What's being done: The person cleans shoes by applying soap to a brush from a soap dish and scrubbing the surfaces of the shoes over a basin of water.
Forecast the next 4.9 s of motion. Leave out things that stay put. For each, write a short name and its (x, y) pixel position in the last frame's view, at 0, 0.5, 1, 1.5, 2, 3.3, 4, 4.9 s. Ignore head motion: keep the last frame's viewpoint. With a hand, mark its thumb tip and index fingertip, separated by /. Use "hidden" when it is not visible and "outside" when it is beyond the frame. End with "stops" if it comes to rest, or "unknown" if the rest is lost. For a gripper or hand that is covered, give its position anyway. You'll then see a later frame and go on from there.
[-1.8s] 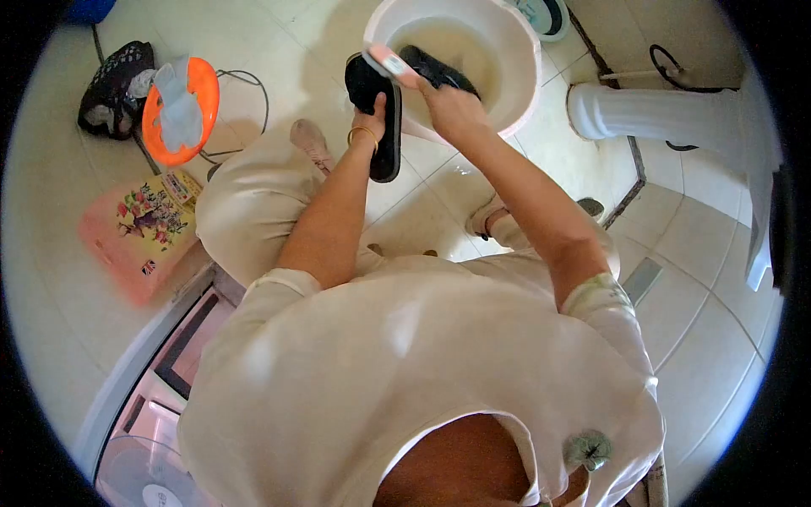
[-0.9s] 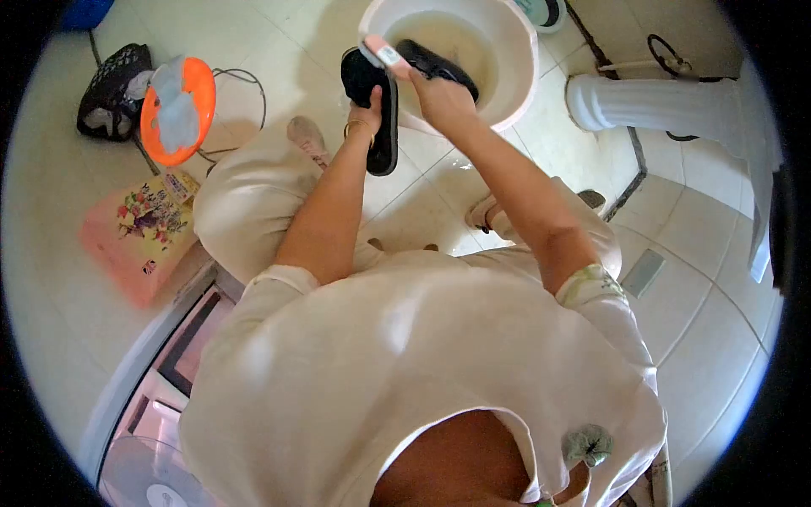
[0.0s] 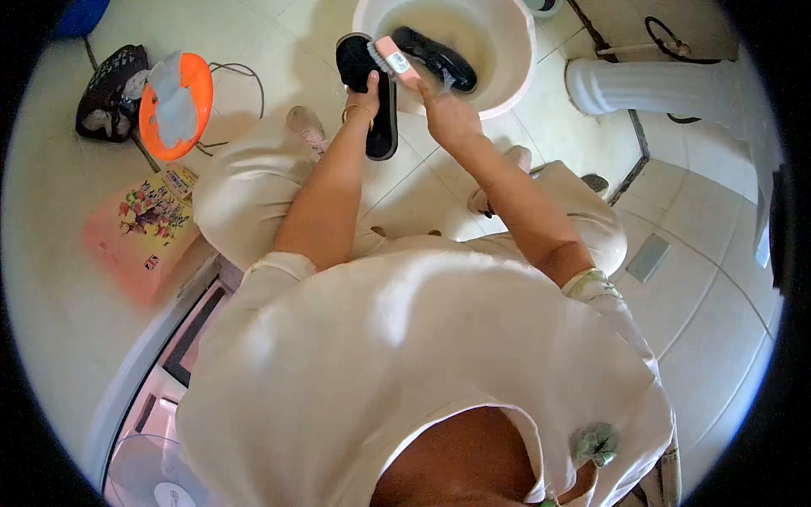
black shoe: (370, 91) (369, 91) (371, 90) (372, 91) (374, 88) (429, 112) (443, 105) (454, 123)
pink scrub brush: (405, 71) (410, 105) (416, 116) (412, 78) (477, 92) (549, 197) (576, 206) (485, 125)
left hand: (375, 72)/(350, 84) (375, 72)/(350, 84) (376, 70)/(351, 84) (377, 69)/(350, 85) (384, 71)/(342, 77) (462, 91)/(436, 73) (477, 81)/(452, 60) (443, 92)/(438, 70)
right hand: (436, 107)/(425, 79) (446, 145)/(433, 116) (452, 157)/(438, 123) (444, 118)/(433, 97) (499, 135)/(499, 111) (541, 215)/(539, 210) (575, 225)/(572, 223) (523, 182)/(521, 158)

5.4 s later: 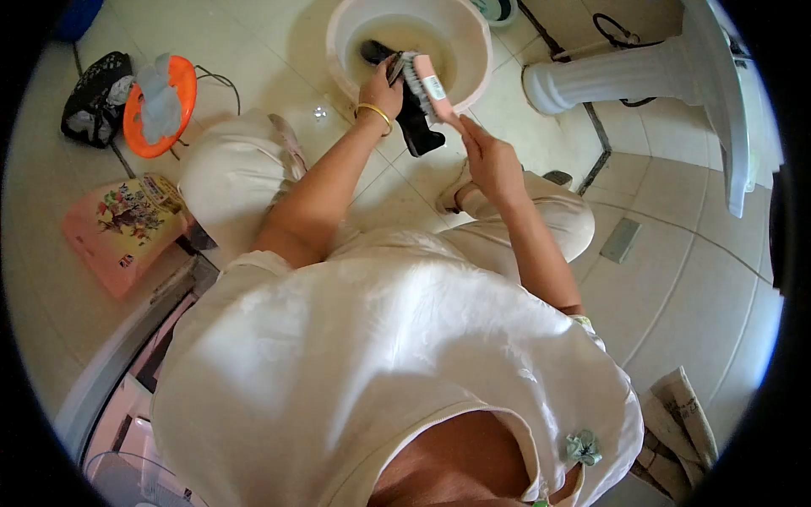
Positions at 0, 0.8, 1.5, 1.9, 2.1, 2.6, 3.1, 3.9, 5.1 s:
black shoe: (413, 109) (417, 116) (418, 116) (419, 116) (418, 116) (420, 107) (433, 85) (400, 113) (431, 88)
pink scrub brush: (438, 98) (433, 95) (440, 99) (449, 95) (436, 100) (465, 102) (488, 95) (476, 109) (486, 125)
left hand: (401, 76)/(392, 55) (404, 80)/(399, 63) (412, 81)/(401, 68) (411, 84)/(402, 69) (408, 81)/(400, 66) (414, 83)/(411, 70) (418, 57)/(418, 44) (425, 79)/(416, 68) (463, 92)/(465, 83)
right hand: (467, 135)/(463, 119) (466, 135)/(464, 121) (467, 142)/(465, 125) (469, 136)/(470, 121) (465, 141)/(465, 121) (483, 135)/(484, 122) (512, 142)/(508, 128) (500, 147)/(499, 127) (483, 160)/(489, 150)

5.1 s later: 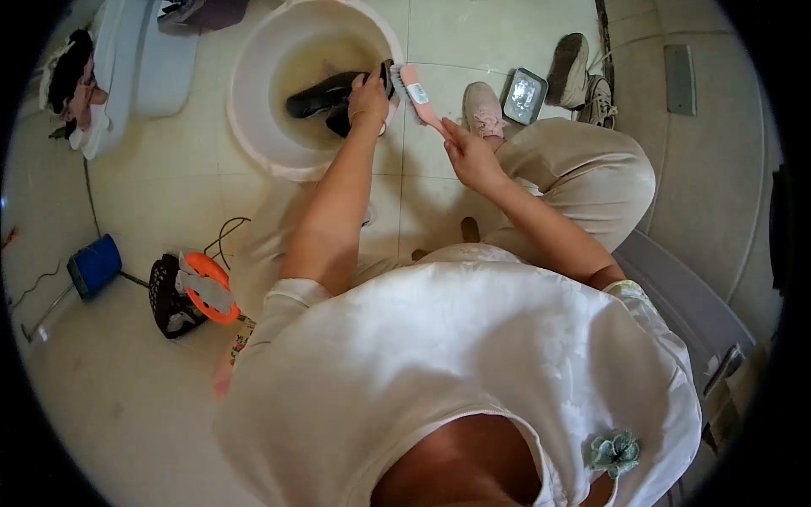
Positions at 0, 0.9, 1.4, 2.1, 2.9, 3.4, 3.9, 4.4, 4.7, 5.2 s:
pink scrub brush: (421, 101) (438, 79) (443, 98) (431, 78) (431, 102) (426, 86) (430, 88) (427, 111) (426, 127) (421, 91)
left hand: (383, 77)/(378, 64) (409, 98)/(399, 90) (396, 98)/(386, 74) (409, 104)/(402, 77) (408, 105)/(401, 85) (407, 103)/(400, 78) (407, 101)/(401, 74) (402, 106)/(399, 82) stops
right hand: (447, 141)/(447, 120) (449, 127)/(453, 106) (460, 148)/(465, 123) (455, 114)/(452, 95) (453, 148)/(451, 126) (447, 129)/(446, 108) (455, 123)/(451, 103) (451, 152)/(448, 130) (445, 165)/(446, 142) (442, 132)/(441, 107)

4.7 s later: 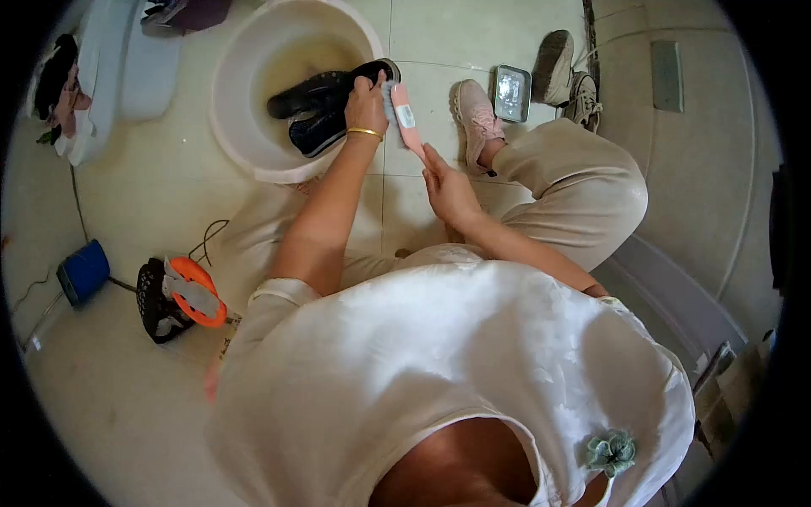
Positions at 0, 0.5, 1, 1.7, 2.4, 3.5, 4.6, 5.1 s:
black shoe: (338, 109) (333, 112) (346, 102) (349, 95) (343, 101) stops
pink scrub brush: (408, 125) (403, 89) (559, 69) (514, 99) (504, 59) (428, 132) (430, 145) (427, 115)
left hand: (387, 100)/(382, 73) (382, 102)/(381, 76) (392, 128)/(391, 108) (396, 114)/(358, 91) (397, 117)/(371, 111) stops
right hand: (428, 164)/(428, 140) (424, 131)/(423, 105) (582, 92)/(584, 72) (509, 133)/(512, 128) (557, 95)/(548, 78) (457, 166)/(456, 149) (454, 180)/(454, 165) (444, 149)/(445, 135)

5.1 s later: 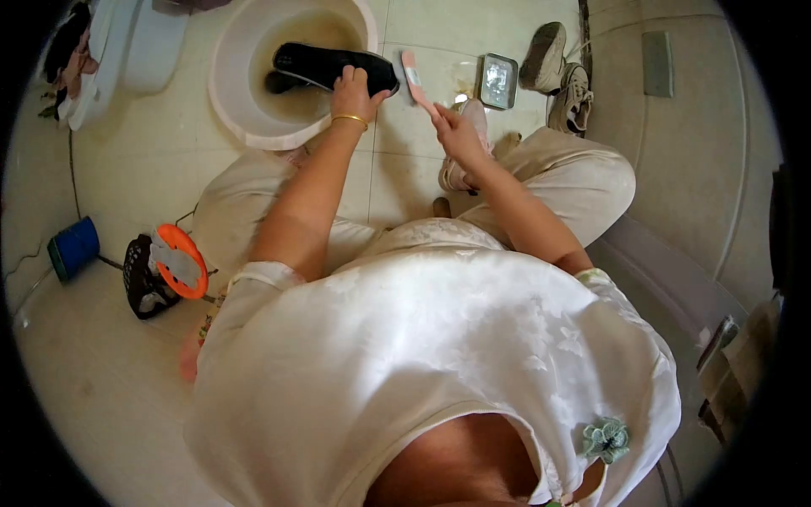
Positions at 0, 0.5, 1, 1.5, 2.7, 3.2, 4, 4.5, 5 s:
black shoe: (335, 68) (341, 67) (314, 66) outside (171, 40) (177, 28) (187, 8) (188, 10) (211, 13)
pink scrub brush: (416, 86) (400, 35) outside outside (266, 59) (232, 10) outside (253, 51) outside
left hand: (386, 94)/(364, 79) (384, 99)/(364, 85) (321, 49)/(353, 62) outside (207, 33)/(196, 27) (214, 37)/(200, 22) (227, 29)/(215, 7) (211, 31)/(221, 15) (210, 34)/(218, 22)
right hand: (431, 119)/(433, 107) (387, 78)/(398, 76) (358, 67)/(369, 60) outside (335, 111)/(319, 70) (289, 56)/(290, 18) (312, 51)/(317, 10) (326, 104)/(318, 55) (327, 62)/(314, 18)

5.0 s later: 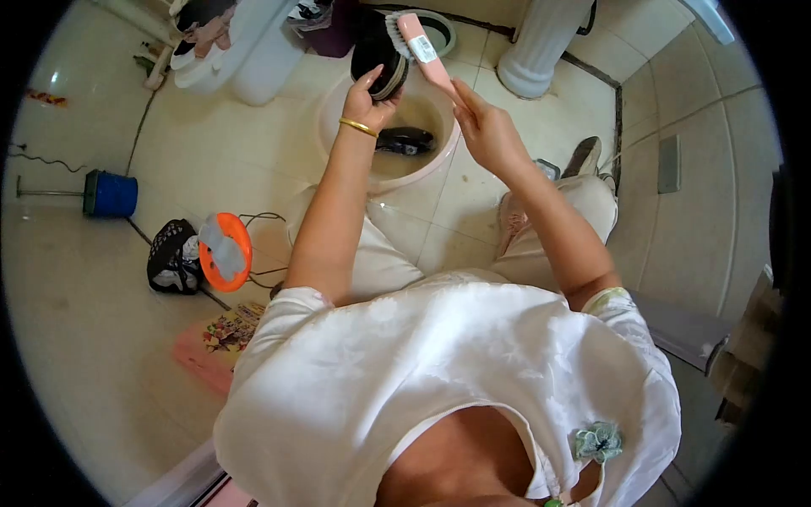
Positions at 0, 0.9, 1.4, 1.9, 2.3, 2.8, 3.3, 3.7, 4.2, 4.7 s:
black shoe: (378, 56) (353, 46) (350, 43) (361, 48) (368, 46) (352, 44) (347, 48) (345, 46) (329, 45) (345, 47)
pink scrub brush: (430, 61) (423, 67) (425, 97) (427, 64) (435, 63) (425, 104) (419, 78) (424, 71) (421, 114) (412, 77)
left hand: (372, 69)/(379, 65) (384, 64)/(371, 50) (384, 63)/(373, 51) (389, 68)/(376, 53) (388, 66)/(380, 53) (387, 66)/(376, 53) (382, 63)/(369, 53) (382, 59)/(364, 48) (369, 57)/(353, 51) (372, 58)/(357, 55)
right hand: (459, 114)/(457, 88) (452, 109)/(450, 81) (450, 134)/(452, 112) (446, 106)/(452, 84) (450, 105)/(455, 80) (451, 151)/(452, 121) (443, 123)/(448, 97) (445, 109)/(451, 84) (453, 169)/(450, 141) (424, 103)/(419, 94)

